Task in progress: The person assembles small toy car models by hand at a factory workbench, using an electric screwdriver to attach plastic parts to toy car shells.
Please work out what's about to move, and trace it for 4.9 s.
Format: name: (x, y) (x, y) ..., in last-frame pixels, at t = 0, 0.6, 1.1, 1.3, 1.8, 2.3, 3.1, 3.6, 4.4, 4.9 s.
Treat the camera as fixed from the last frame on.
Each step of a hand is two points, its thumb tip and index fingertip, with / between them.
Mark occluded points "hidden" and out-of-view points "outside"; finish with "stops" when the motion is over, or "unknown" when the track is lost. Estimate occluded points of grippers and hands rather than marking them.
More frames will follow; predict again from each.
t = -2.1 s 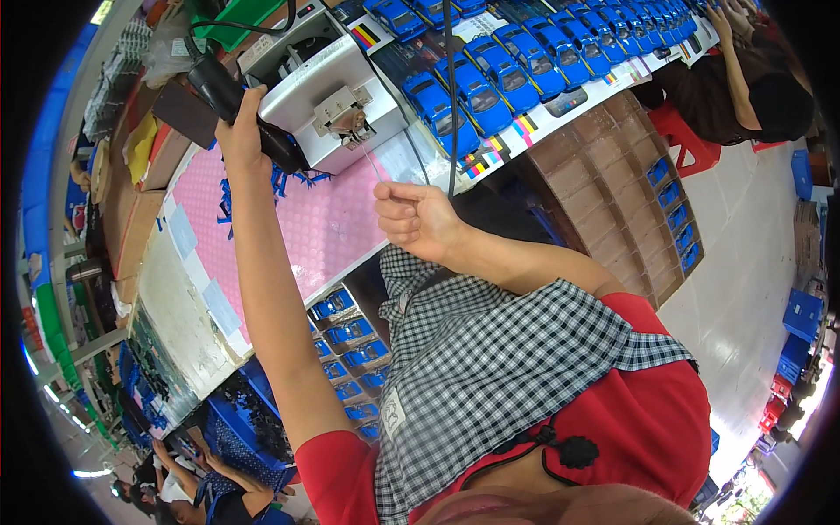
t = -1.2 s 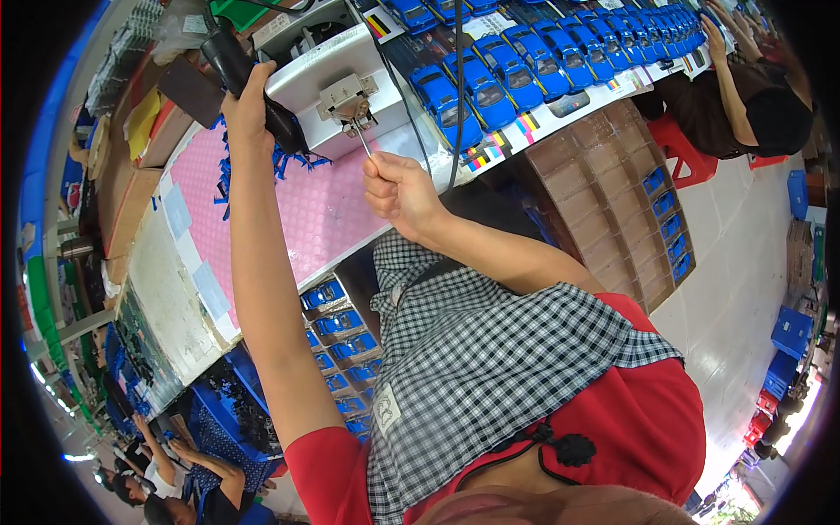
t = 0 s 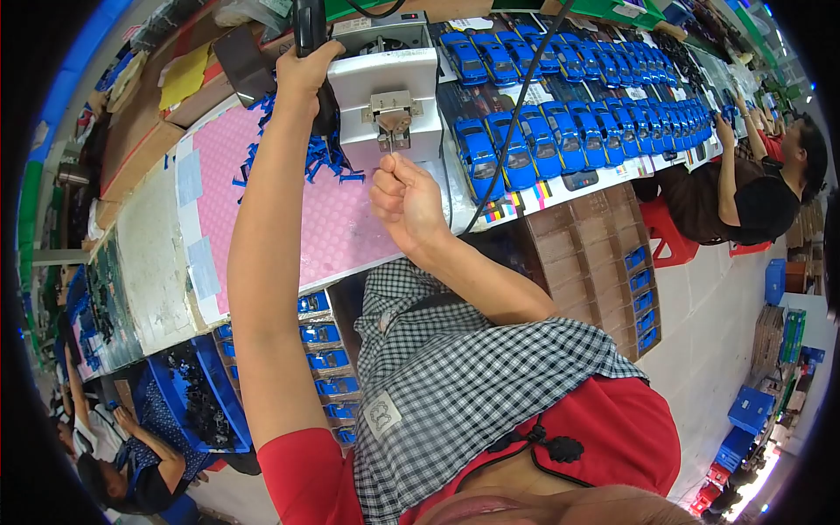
black electric screwdriver: (312, 46) (317, 22) hidden hidden hidden (341, 5) (339, 5) (338, 6) (340, 7) hidden
silver screw feeder machine: (385, 94) (390, 83) (394, 65) (389, 67) (398, 65) (415, 63) (418, 65) (416, 70) (421, 69) (412, 73)
metal tweezers: (391, 146) (392, 146) (392, 96) (389, 101) (388, 89) (399, 102) (393, 142) (433, 127) (423, 103) (403, 157)
left hand: (340, 44)/(332, 49) (343, 29)/(332, 21) (343, 11)/(332, 9) (340, 13)/(326, 15) (343, 8)/(326, 10) (360, 14)/(345, 18) (362, 14)/(351, 10) (360, 17)/(349, 12) (362, 18)/(351, 14) (352, 20)/(342, 20)
right hand: (395, 153)/(394, 170) (398, 164)/(390, 178) (393, 105)/(389, 114) (392, 110)/(387, 120) (392, 94)/(395, 102) (406, 112)/(405, 118) (411, 166)/(413, 183) (458, 141)/(433, 150) (442, 117)/(436, 135) (427, 168)/(411, 191)

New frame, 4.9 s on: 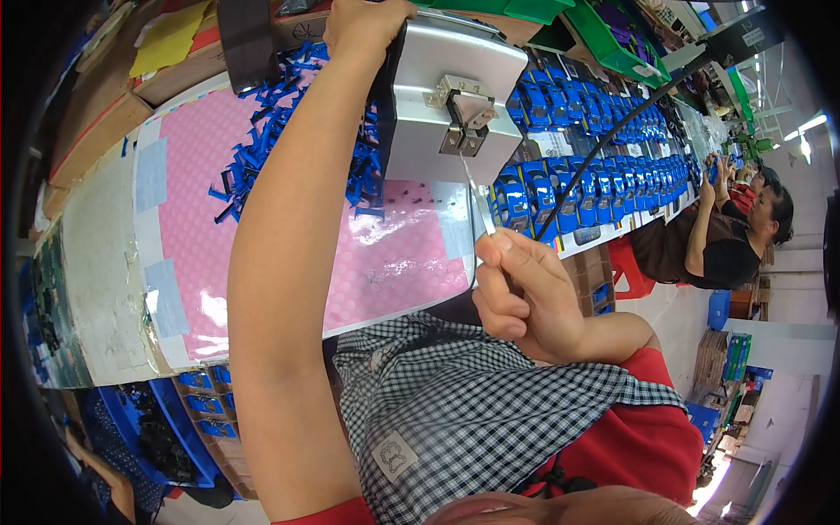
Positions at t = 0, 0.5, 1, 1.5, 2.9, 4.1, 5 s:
black electric screwdriver: hidden hidden hidden (383, 8) (390, 60) (354, 81) (376, 71)
silver screw feeder machine: (453, 92) (460, 94) (459, 90) (450, 107) (477, 138) stops
metal tweezers: (480, 205) (466, 181) (470, 157) (451, 186) (474, 233) hidden (462, 295)
left hand: (408, 13)/(390, 9) (415, 11)/(385, 10) (416, 11)/(393, 5) (411, 34)/(393, 25) (433, 78)/(415, 65) (416, 109)/(388, 87) (428, 104)/(412, 80)
right hand: (505, 222)/(489, 246) (472, 203)/(466, 214) (476, 181)/(484, 196) (462, 190)/(448, 193) (469, 255)/(452, 241) (458, 313)/(450, 322) (460, 325)/(476, 325)

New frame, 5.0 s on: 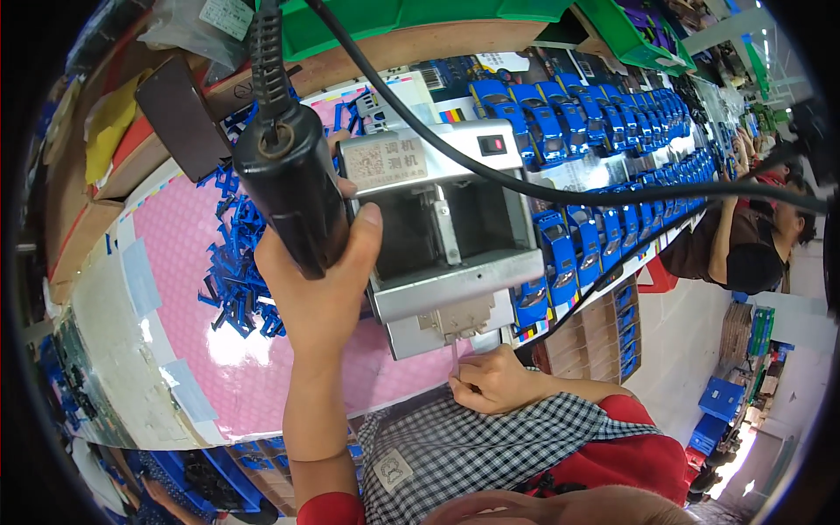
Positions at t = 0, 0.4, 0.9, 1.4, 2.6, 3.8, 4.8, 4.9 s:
black electric screwdriver: (297, 186) (284, 180) (271, 179) (263, 221) (637, 24) (529, 29) (451, 0) (439, 2)
metal tweezers: (455, 356) (442, 347) (588, 353) (508, 69) hidden hidden hidden hidden
gray slotted plastic parts: (371, 112) (371, 112) (371, 112) (371, 112) hidden outside hidden hidden
left hand: (373, 213)/(346, 182) (359, 199)/(336, 177) (349, 198)/(323, 170) (346, 223)/(306, 199) (462, 93)/outside outside (466, 81)/(447, 66) (462, 70)/(443, 59)
right hand: (454, 388)/(470, 383) (446, 392)/(461, 391) (554, 357)/(564, 358) (544, 88)/(548, 84) (696, 50)/outside (536, 7)/(530, 8) (635, 91)/(663, 69) (613, 113)/(629, 96)

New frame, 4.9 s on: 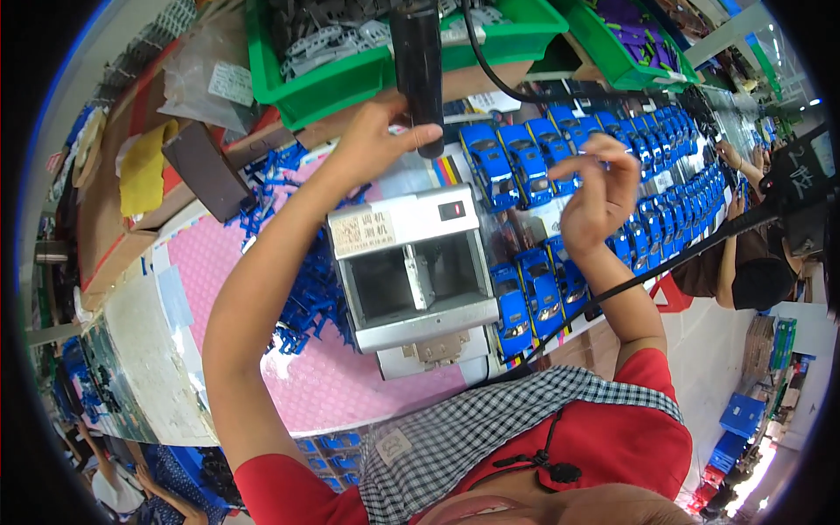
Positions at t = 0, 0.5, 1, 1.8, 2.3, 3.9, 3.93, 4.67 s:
black electric screwdriver: (417, 68) (512, 122) (481, 115) (406, 122) (430, 111) (489, 113) (489, 114) (623, 141)
left hand: (440, 134)/(428, 120) (361, 176)/(362, 134) (332, 204)/(328, 169) (308, 214)/(316, 189) (299, 182)/(298, 152) (341, 66)/(356, 41) (341, 71)/(355, 44) (307, 29)/outside
right hand: (578, 162)/(592, 144) (462, 141)/(477, 114) (440, 128)/(459, 101) (369, 148)/(378, 111) (381, 140)/(396, 103) (443, 125)/(462, 96) (450, 125)/(470, 95) (628, 151)/(642, 130)

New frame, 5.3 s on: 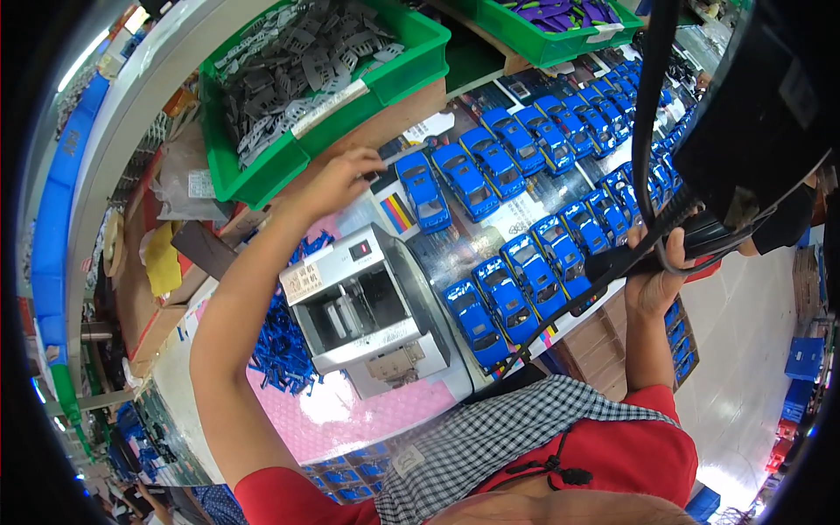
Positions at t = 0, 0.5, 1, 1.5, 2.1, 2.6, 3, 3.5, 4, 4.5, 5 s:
black electric screwdriver: (656, 252) (639, 270) (594, 315) (600, 357) (597, 397) (485, 386) (486, 392) (462, 394) (471, 393) (492, 393) (515, 388)
blue toy car shell: (475, 324) (475, 324) (452, 283) (459, 289) (414, 402) (406, 369) (398, 369) (411, 373) (411, 373) (411, 373) (424, 378)
small blue plastic spoiler: hidden hidden hidden hidden hidden hidden hidden hidden (350, 368) (395, 351) (409, 351)
left hand: (368, 183)/(385, 168) (284, 213)/(300, 194) (468, 317)/(489, 302) (487, 324)/(489, 262) (439, 395)/(425, 380) (433, 381)/(407, 347) (433, 394)/(405, 351) (402, 396)/(362, 375) (354, 371)/(344, 364) (393, 360)/(390, 352) (404, 357)/(405, 347)
right hand: (676, 235)/(679, 209) (621, 273)/(626, 241) (589, 318)/(586, 293) (598, 367)/(590, 337) (597, 418)/(586, 373) (469, 391)/(482, 363) (469, 397)/(489, 364) (444, 409)/(457, 369) (452, 409)/(464, 368) (456, 412)/(474, 374) (468, 401)/(492, 372)

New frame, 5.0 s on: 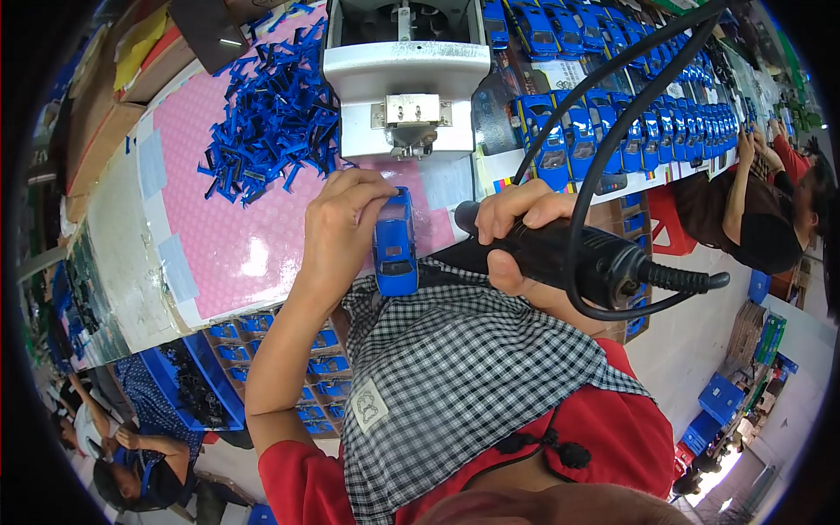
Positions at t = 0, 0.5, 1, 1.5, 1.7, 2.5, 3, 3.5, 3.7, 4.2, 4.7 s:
black electric screwdriver: (551, 249) (542, 246) (520, 211) (435, 135) (438, 199) (453, 192) (436, 191) (487, 135) (479, 141) (429, 178) (379, 153)
blue toy car shell: (395, 240) (391, 242) (372, 254) (398, 254) (400, 254) (401, 255) (403, 252) (407, 250) (405, 250) (404, 252) (394, 254)
left hand: (381, 199)/(388, 185) (387, 214)/(389, 189) (369, 245)/(355, 194) (378, 222)/(400, 205) (377, 222)/(400, 206) (381, 221)/(403, 204) (385, 220)/(403, 199) (383, 218)/(405, 198) (382, 218)/(404, 199) (383, 217)/(406, 203) (370, 214)/(397, 205)
right hand: (471, 262)/(528, 212) (468, 265)/(524, 210) (498, 305)/(552, 154) (399, 134)/(439, 69) (392, 219)/(437, 130) (413, 202)/(453, 140) (381, 235)/(411, 159) (517, 168)/(518, 65) (480, 139)/(488, 69) (364, 202)/(402, 137) (319, 228)/(334, 156)

